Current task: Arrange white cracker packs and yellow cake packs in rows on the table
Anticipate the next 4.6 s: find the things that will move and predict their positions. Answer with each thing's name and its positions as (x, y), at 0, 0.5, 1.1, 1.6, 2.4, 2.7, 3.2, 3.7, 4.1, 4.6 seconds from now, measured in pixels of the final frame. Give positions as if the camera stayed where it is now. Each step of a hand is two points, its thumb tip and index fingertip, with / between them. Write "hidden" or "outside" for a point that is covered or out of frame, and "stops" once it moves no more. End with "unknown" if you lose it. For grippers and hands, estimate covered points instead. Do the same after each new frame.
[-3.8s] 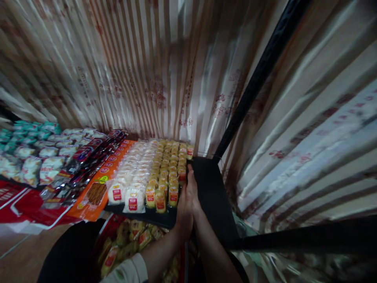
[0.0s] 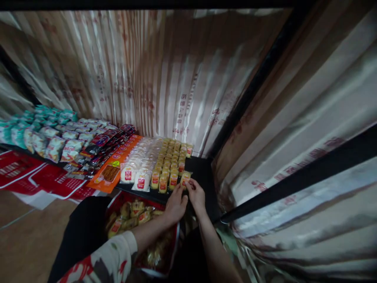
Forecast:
yellow cake pack with red label: (186, 178) (182, 173) stops
yellow cake pack with red label: hidden hidden hidden hidden hidden hidden hidden (153, 219) (166, 207) (183, 196)
left hand: (185, 197)/(185, 188) (186, 189)/(183, 179) (185, 187)/(184, 178) (177, 201)/(182, 194) (136, 211)/(134, 201) (137, 212)/(136, 204) (141, 215)/(144, 209) (146, 213)/(151, 207) (158, 202)/(162, 199) (177, 201)/(177, 202)
right hand: (187, 182)/(187, 180) (183, 176)/(184, 173) (183, 177)/(184, 172) (183, 185)/(184, 180) (141, 212)/(138, 206) (140, 207)/(138, 205) unknown

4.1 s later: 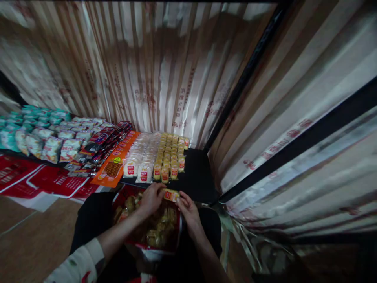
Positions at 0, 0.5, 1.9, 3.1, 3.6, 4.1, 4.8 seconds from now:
yellow cake pack with red label: (170, 195) (184, 184) (181, 170) stops
yellow cake pack with red label: hidden hidden hidden hidden (165, 210) (166, 210) (172, 200)
left hand: (162, 191)/(166, 188) (179, 188)/(180, 189) (177, 186)/(181, 178) (165, 224)/(169, 224) (162, 220)/(167, 209) unknown
right hand: (178, 198)/(178, 192) (187, 184)/(188, 180) (182, 172)/(184, 169) (171, 213)/(168, 213) unknown

